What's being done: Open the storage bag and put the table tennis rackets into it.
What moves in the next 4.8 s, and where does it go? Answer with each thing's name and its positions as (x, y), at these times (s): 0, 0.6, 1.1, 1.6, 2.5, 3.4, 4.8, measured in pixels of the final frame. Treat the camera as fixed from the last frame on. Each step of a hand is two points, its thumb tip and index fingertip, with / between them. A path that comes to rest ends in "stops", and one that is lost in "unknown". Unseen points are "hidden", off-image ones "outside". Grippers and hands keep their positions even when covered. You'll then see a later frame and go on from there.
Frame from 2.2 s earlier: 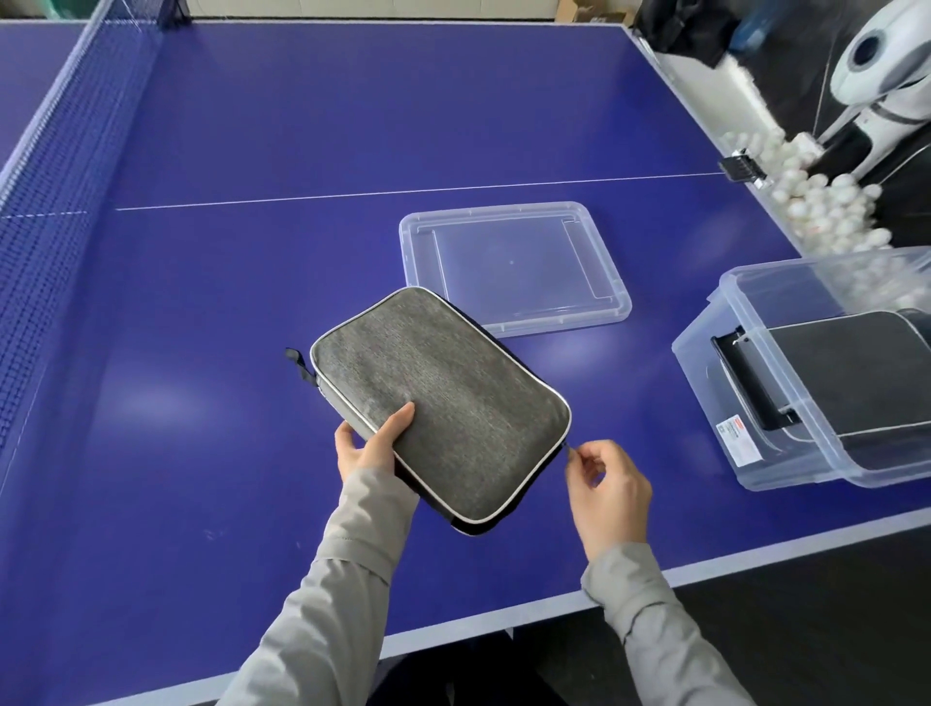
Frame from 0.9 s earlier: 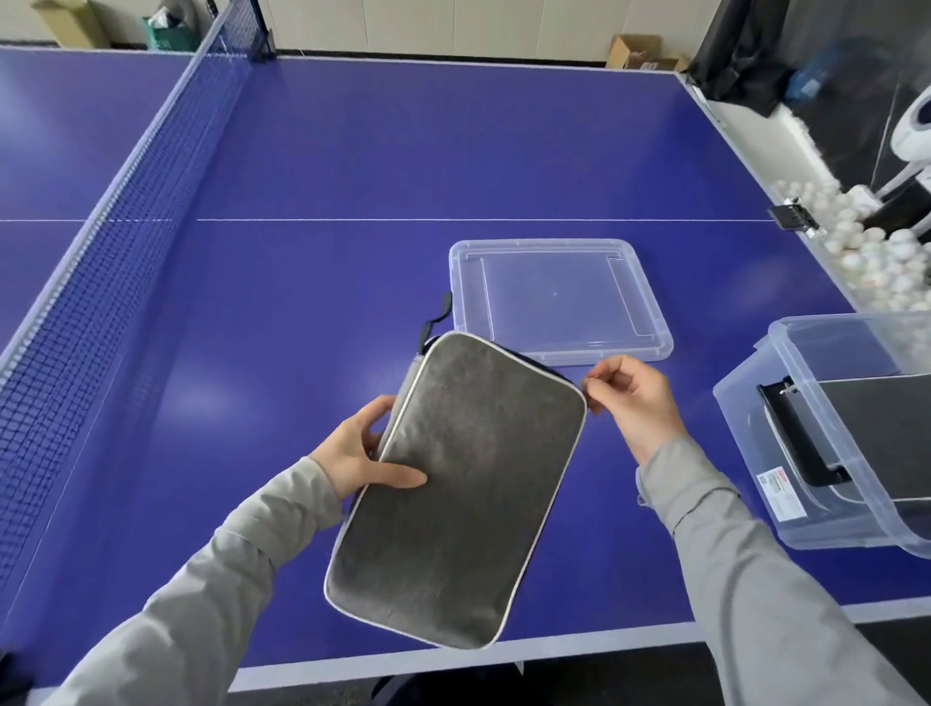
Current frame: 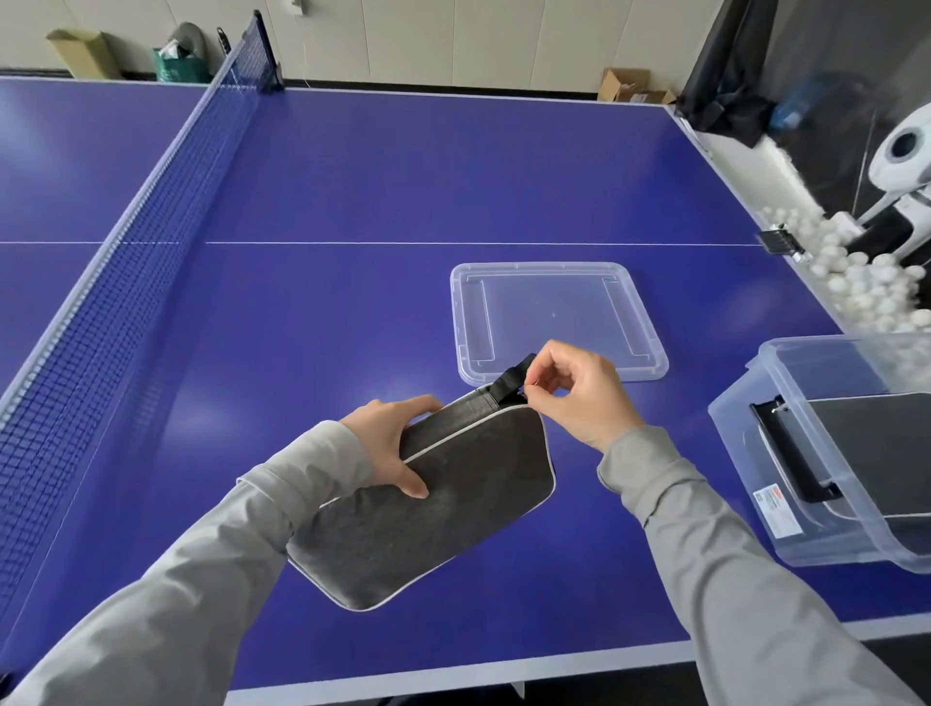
gray zippered racket bag with white piping: (426, 498) (427, 462) (396, 391) (437, 387) (598, 456) outside (872, 453)
left hand: (426, 491)/(446, 424) (419, 464)/(391, 407) (376, 405)/(349, 403) (380, 418)/(373, 411) (517, 440)/(499, 395) outside (876, 477)/(802, 444)
right hand: (531, 391)/(532, 388) (504, 396)/(514, 364) (481, 426)/(497, 421) (522, 431)/(539, 414) (749, 480)/(736, 459) outside outside

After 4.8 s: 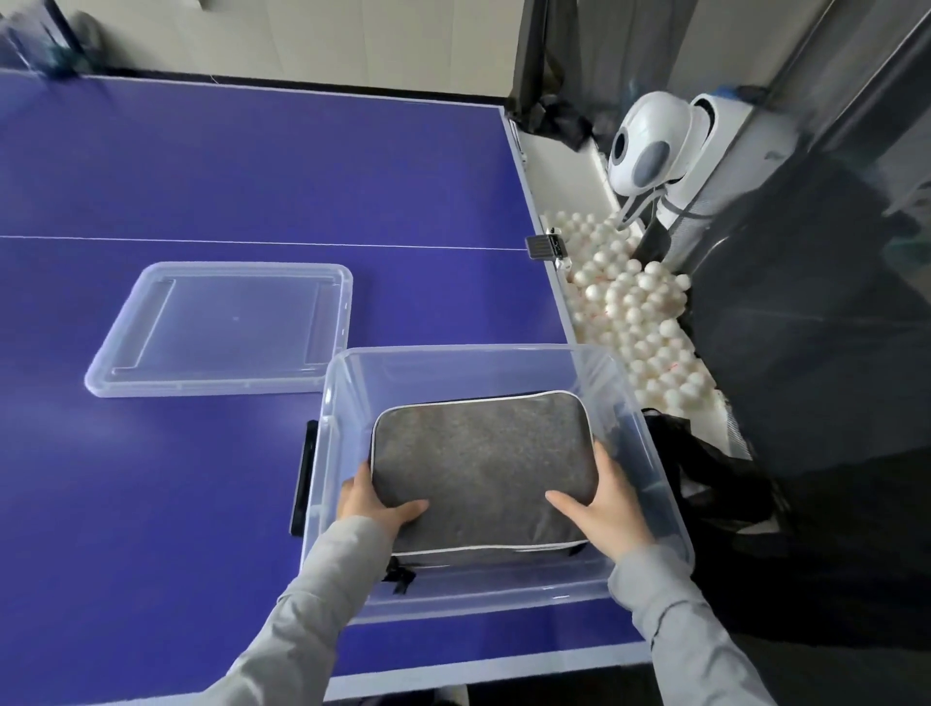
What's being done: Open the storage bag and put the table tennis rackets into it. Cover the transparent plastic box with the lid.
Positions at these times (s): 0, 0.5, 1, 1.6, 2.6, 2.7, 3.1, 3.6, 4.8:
transparent plastic box lid: (228, 326) (228, 326) (228, 326) (231, 324) (239, 245) (277, 250) (457, 385) (489, 472) (487, 470)
left hand: (427, 505)/(383, 466) (402, 444)/(343, 379) (83, 392)/(4, 380) (135, 353)/(93, 353) (120, 293)/(71, 289) (150, 302)/(106, 297) (347, 459)/(284, 431) (381, 535)/(322, 504) (365, 486)/(319, 487)
right hand: (545, 494)/(577, 438) (528, 421)/(569, 367) (307, 318)/(351, 282) (309, 341)/(349, 337) (326, 255)/(390, 236) (372, 264)/(434, 242) (581, 427)/(630, 394) (612, 507)/(669, 468) (613, 459)/(664, 440)

